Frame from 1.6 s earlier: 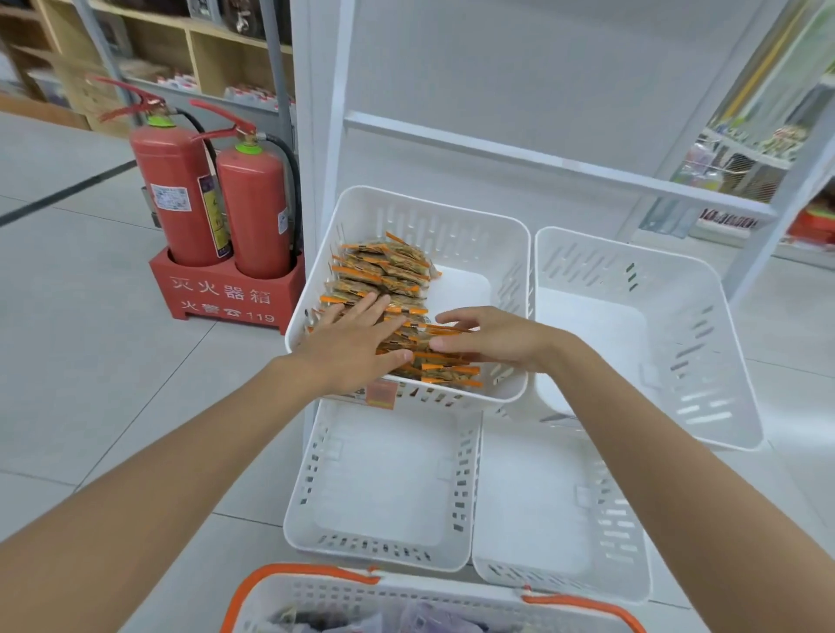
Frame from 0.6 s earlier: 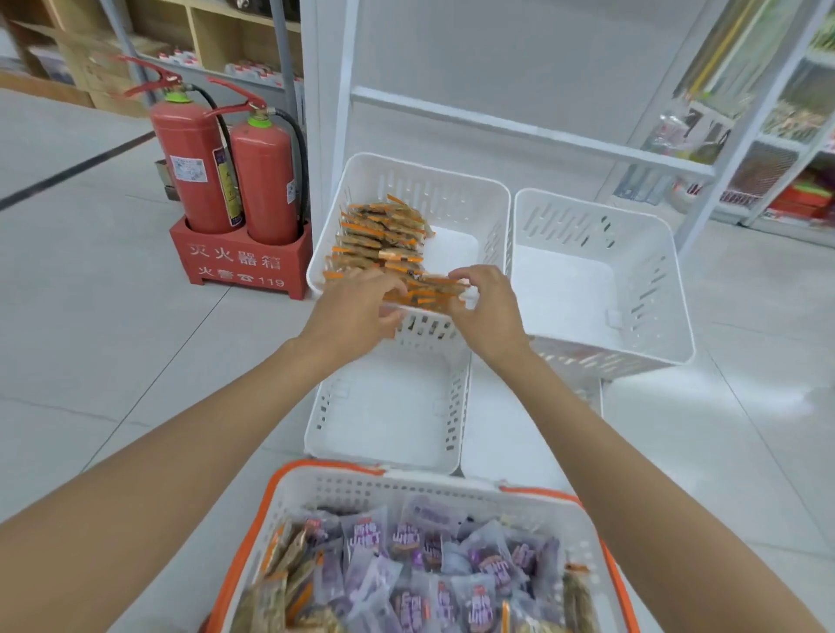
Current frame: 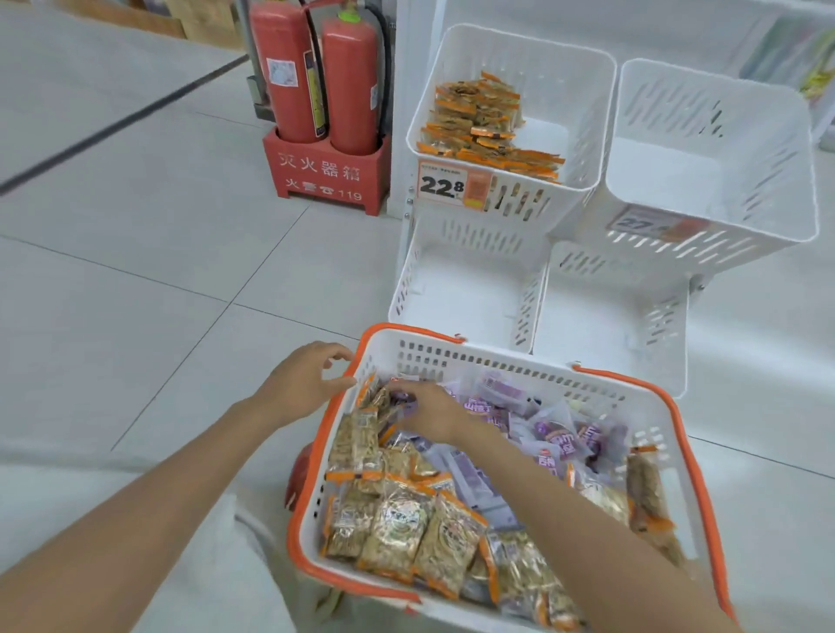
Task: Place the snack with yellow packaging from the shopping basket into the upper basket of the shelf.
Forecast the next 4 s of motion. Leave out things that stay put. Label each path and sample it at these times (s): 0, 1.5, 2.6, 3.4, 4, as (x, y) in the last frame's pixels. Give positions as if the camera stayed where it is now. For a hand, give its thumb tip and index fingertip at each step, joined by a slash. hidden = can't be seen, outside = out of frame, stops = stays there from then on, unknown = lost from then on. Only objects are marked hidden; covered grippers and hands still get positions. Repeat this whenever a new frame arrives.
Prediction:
bunch of yellow snack packets: (380, 402) (393, 368) (407, 345) (552, 137) (532, 125)
left hand: (355, 378)/(355, 360) (394, 327)/(401, 325) (392, 325)/(386, 316) (548, 191)/(534, 118) (487, 144)/(500, 130)
right hand: (396, 425)/(385, 398) (420, 341)/(421, 344) (424, 354)/(440, 345) (552, 155)/(545, 142) (533, 152)/(534, 136)

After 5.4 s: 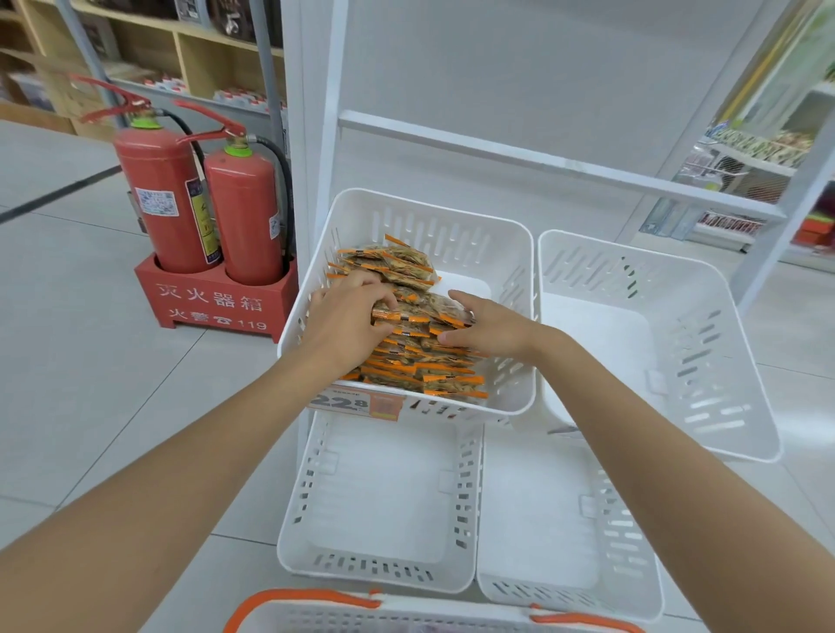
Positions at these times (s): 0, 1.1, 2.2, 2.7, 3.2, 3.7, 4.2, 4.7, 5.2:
bunch of yellow snack packets: hidden outside outside outside outside (423, 551) (495, 260) (436, 279) (429, 266)
left hand: (394, 324)/(396, 306) outside outside outside outside (458, 608)/(443, 494) (427, 326)/(404, 252) (408, 329)/(394, 263) (408, 326)/(392, 263)
right hand: (437, 336)/(450, 293) outside outside outside outside (432, 537)/(431, 491) (501, 276)/(505, 254) (445, 292)/(450, 277) (441, 302)/(445, 277)

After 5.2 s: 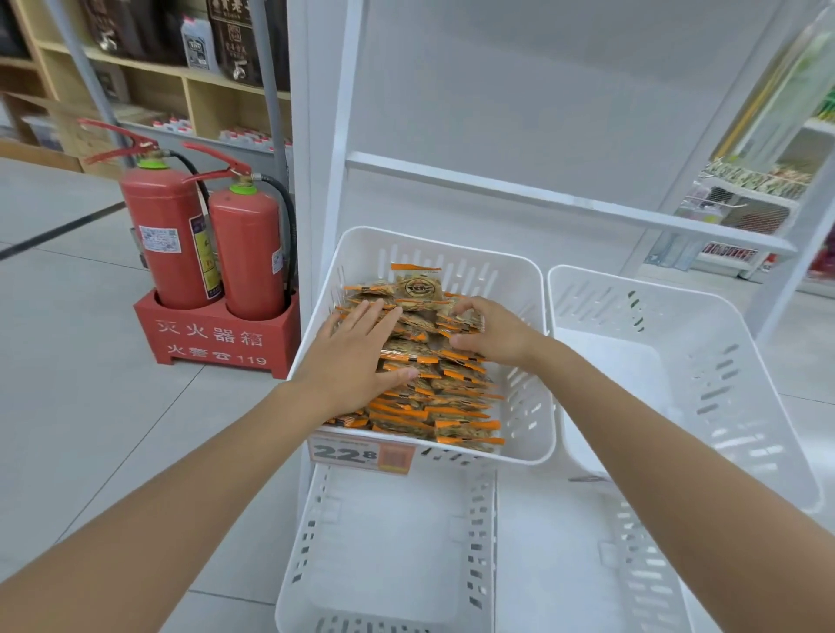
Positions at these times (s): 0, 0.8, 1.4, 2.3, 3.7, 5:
left hand: (417, 366)/(399, 301) outside outside outside outside outside
right hand: (449, 339)/(453, 313) outside outside outside outside outside

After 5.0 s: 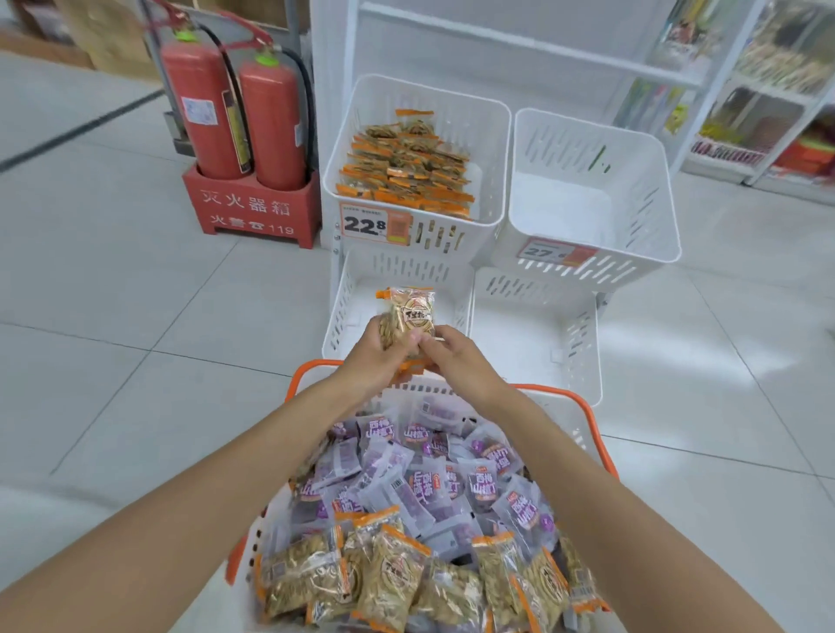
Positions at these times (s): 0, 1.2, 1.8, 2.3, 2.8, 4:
bunch of yellow snack packets: (408, 326) (377, 153) (376, 156) (374, 157) (372, 142) (370, 129)
bunch of yellow snack packets: (390, 578) hidden hidden hidden hidden (397, 468)
left hand: (416, 324)/(407, 318) (368, 134)/(352, 96) (375, 160)/(376, 101) (378, 158)/(378, 112) (388, 153)/(378, 123) (413, 490)/(398, 439)
right hand: (418, 335)/(412, 340) (372, 149)/(381, 122) (427, 127)/(423, 101) (411, 152)/(414, 149) (426, 168)/(424, 159) (406, 458)/(403, 461)

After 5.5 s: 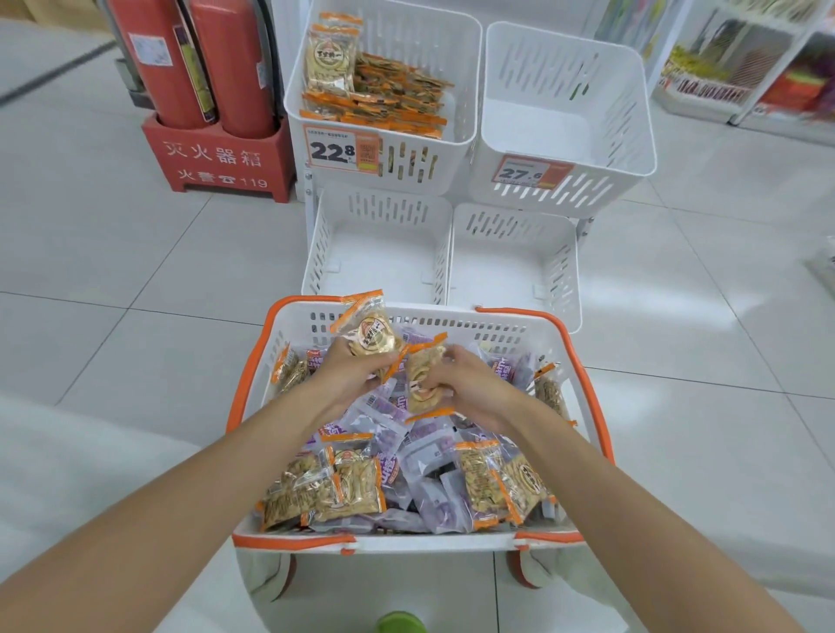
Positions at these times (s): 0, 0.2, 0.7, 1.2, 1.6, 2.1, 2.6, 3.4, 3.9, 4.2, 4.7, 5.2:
bunch of yellow snack packets: (391, 352) (391, 348) (409, 341) (389, 209) (350, 49) (326, 86) stops
bunch of yellow snack packets: (291, 373) (291, 373) (291, 373) (291, 373) (291, 373) (291, 373) (291, 373) (288, 380) (302, 382) (306, 346) (219, 320) (298, 311)
left hand: (397, 358)/(376, 344) (381, 363)/(357, 332) (411, 338)/(396, 323) (411, 240)/(384, 204) (361, 77)/(329, 38) (323, 103)/(305, 56) (310, 138)/(295, 112) (267, 364)/(255, 330) (270, 365)/(262, 332) (302, 350)/(307, 305) (219, 329)/(210, 309) (280, 306)/(285, 300)
right hand: (415, 381)/(416, 364) (425, 366)/(417, 340) (416, 342)/(427, 299) (389, 201)/(395, 176) (347, 48)/(346, 48) (328, 100)/(327, 65) (363, 126)/(376, 94) (290, 395)/(294, 382) (329, 377)/(310, 372) (308, 314)/(305, 290) (269, 380)/(280, 366) (334, 298)/(324, 294)

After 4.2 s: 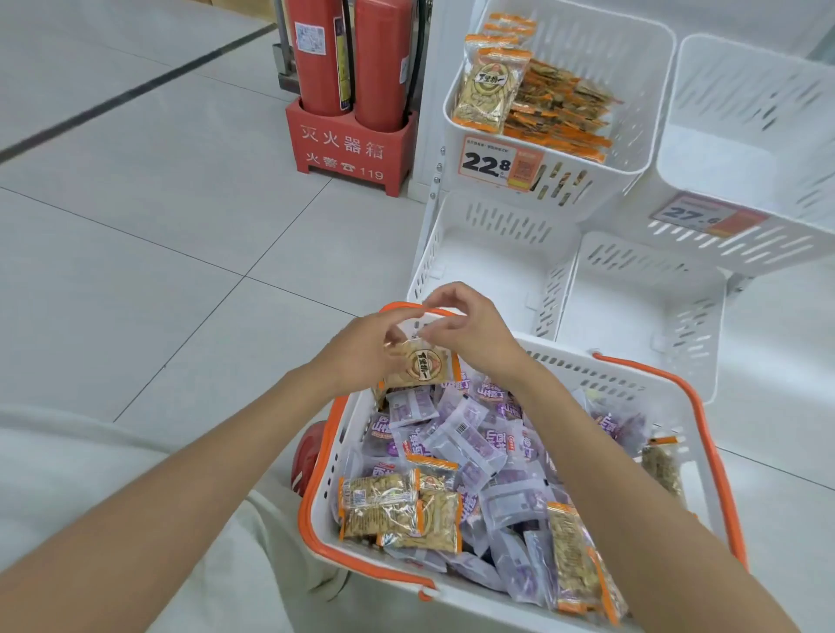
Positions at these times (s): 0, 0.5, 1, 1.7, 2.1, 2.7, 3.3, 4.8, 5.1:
bunch of yellow snack packets: (420, 364) (338, 316) (418, 325) (390, 331) (364, 339) (399, 319) (417, 233) (541, 78) (539, 81)
left hand: (412, 365)/(425, 319) (335, 325)/(330, 303) (399, 316)/(403, 309) (406, 332)/(396, 321) (379, 339)/(368, 322) (419, 324)/(422, 315) (433, 223)/(435, 228) (513, 63)/(499, 26) (501, 62)/(491, 21)
right hand: (426, 331)/(429, 305) (365, 380)/(376, 368) (455, 318)/(446, 312) (400, 357)/(419, 370) (414, 464)/(425, 471) (443, 338)/(434, 312) (533, 243)/(539, 241) (529, 82)/(579, 54) (533, 74)/(576, 59)

